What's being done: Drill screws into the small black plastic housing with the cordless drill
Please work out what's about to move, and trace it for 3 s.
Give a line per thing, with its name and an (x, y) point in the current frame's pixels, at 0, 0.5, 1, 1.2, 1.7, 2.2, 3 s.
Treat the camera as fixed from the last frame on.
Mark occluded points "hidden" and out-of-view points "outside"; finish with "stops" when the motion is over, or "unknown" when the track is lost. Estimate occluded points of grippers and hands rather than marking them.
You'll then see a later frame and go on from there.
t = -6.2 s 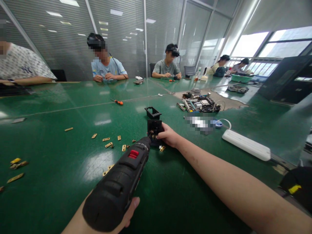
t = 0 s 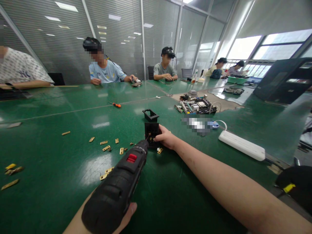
black and red cordless drill: (119, 183) (115, 181) (109, 178) stops

